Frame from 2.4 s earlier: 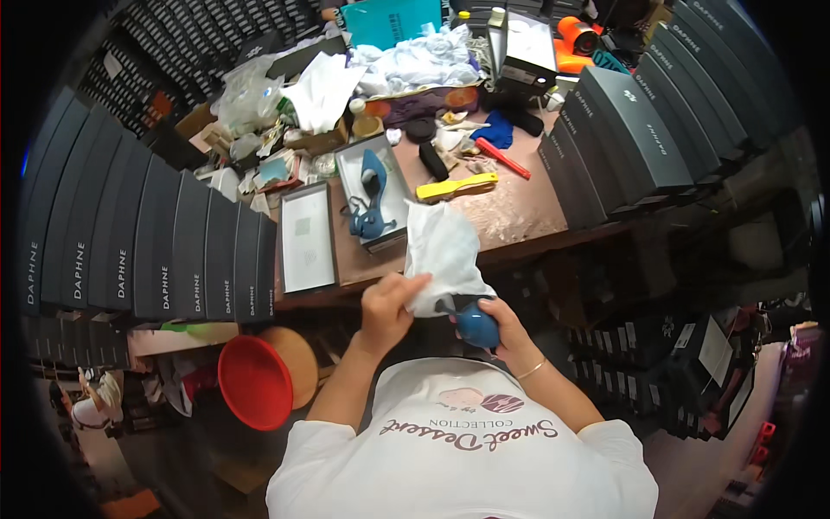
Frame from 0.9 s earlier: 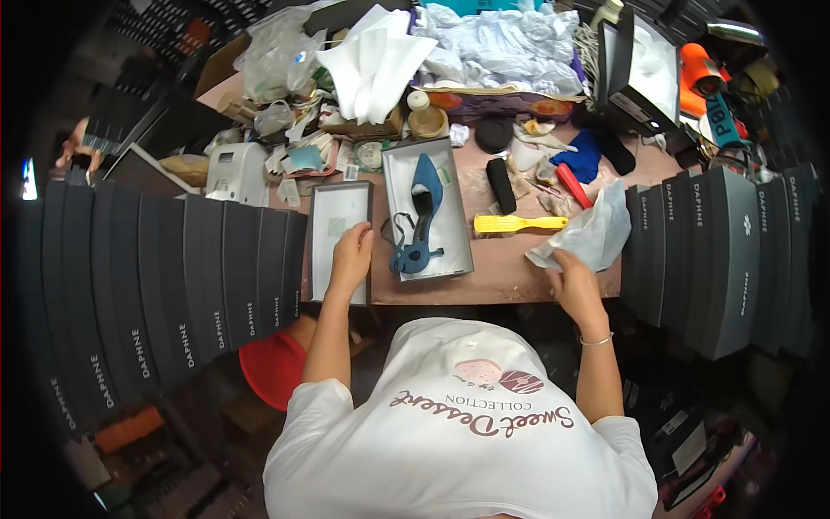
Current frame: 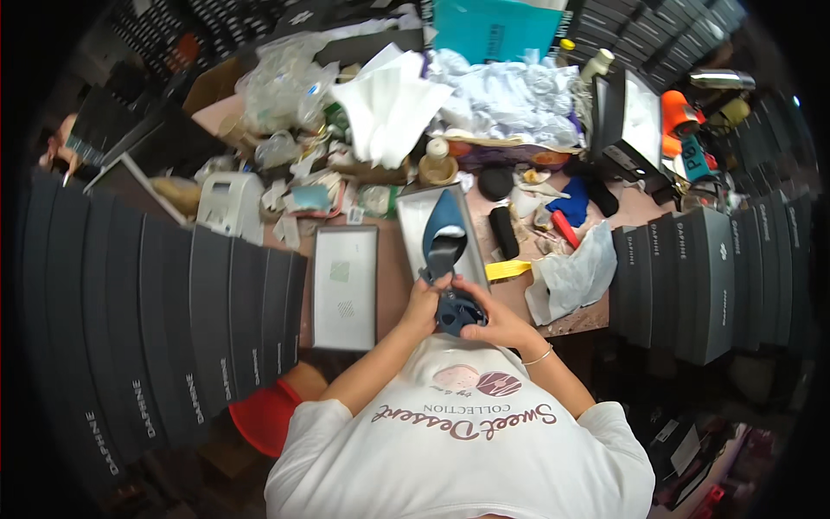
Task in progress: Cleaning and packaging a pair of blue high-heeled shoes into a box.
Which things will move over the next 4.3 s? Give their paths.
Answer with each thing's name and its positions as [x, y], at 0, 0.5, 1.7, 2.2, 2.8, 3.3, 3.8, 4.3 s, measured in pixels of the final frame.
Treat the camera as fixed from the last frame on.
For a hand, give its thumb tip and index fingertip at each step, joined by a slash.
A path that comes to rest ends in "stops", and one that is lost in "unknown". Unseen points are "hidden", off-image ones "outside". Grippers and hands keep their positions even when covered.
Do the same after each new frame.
blue high-heeled shoe: [449, 263] [513, 286] [524, 298] [515, 318] [508, 290] [532, 317] [521, 311] hidden
white translucent shoe bag: [418, 227] [418, 227] [453, 259] [478, 262] [489, 253] [499, 258] [503, 261] [524, 276]
left hand: [447, 274]/[451, 272] [444, 292]/[445, 269] [443, 247]/[441, 228] [446, 248]/[449, 236] [459, 230]/[459, 220] [509, 303]/[507, 276] [497, 293]/[512, 276] [521, 355]/[541, 345]
right hand: [461, 332]/[458, 283] [505, 318]/[510, 271] [579, 340]/[519, 289] [538, 345]/[499, 301] [530, 281]/[494, 274] [547, 291]/[501, 292] [535, 284]/[505, 279] [499, 280]/[507, 258]

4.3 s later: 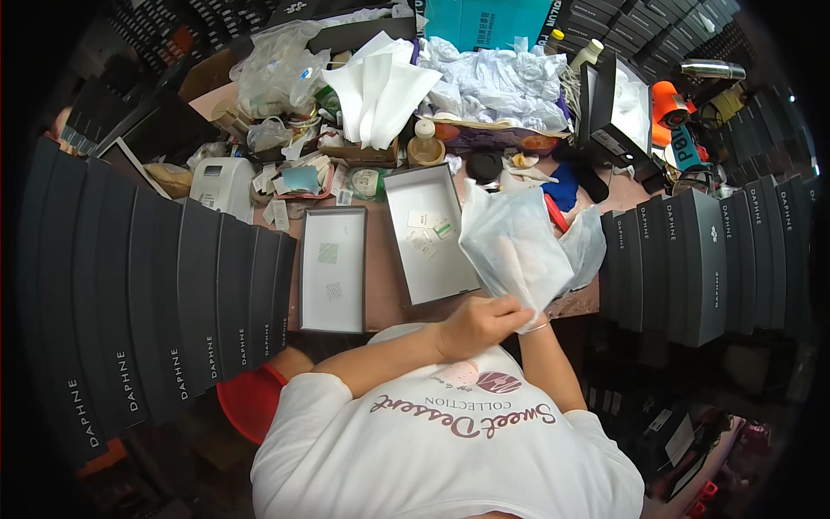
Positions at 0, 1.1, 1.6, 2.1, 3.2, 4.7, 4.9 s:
blue high-heeled shoe: hidden hidden hidden hidden hidden [597, 255] [544, 241]
white translucent shoe bag: [584, 247] [584, 247] [584, 247] [584, 247] [584, 247] [599, 248] [544, 247]
white translucent shoe bag: [514, 249] [560, 298] [553, 301] [564, 288] [557, 374] [443, 277] [443, 277]
gray shoebox base: [431, 234] [431, 234] [431, 234] [435, 233] [408, 329] [429, 264] [429, 264]
small paper tags: [427, 232] [437, 234] [433, 242] [437, 248] [354, 361] [445, 268] [445, 268]
left hand: [510, 332]/[530, 322] [432, 258]/[440, 212] [414, 254]/[415, 240] [437, 247]/[436, 239] [343, 345]/[340, 330] [486, 253]/[488, 248] [504, 264]/[519, 275]
right hand: [488, 256]/[497, 236] [553, 308]/[554, 294] [553, 309]/[551, 296] [556, 303]/[553, 289] [555, 351]/[547, 321] [613, 239]/[610, 227] [536, 294]/[524, 277]

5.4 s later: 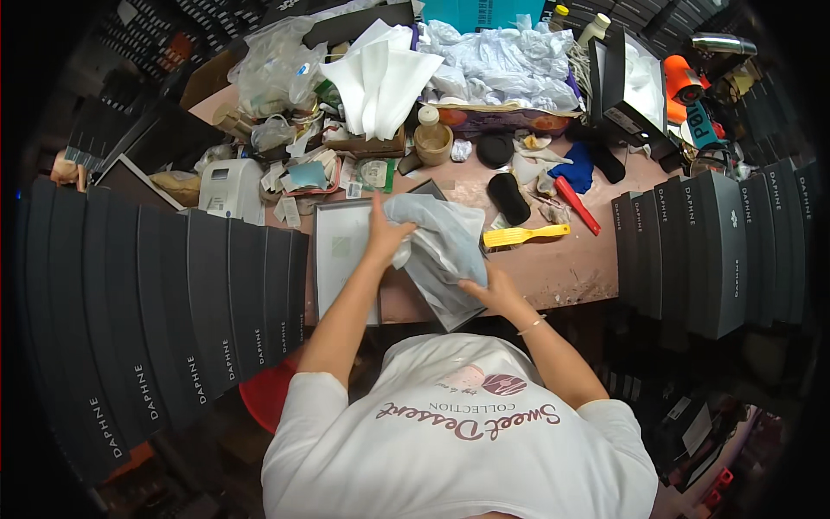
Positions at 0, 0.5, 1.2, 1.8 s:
gray shoebox base: [438, 259] [438, 259] [426, 282] [399, 270]
gray DAPHNE shoebox lid: [345, 259] [345, 259] [426, 263] [400, 252]
left hand: [415, 228]/[382, 192] [440, 246]/[428, 227] [385, 330]/[389, 323] [371, 277]/[381, 276]
right hand: [469, 287]/[478, 256] [483, 292]/[483, 254] [472, 293]/[482, 260] [422, 279]/[438, 266]

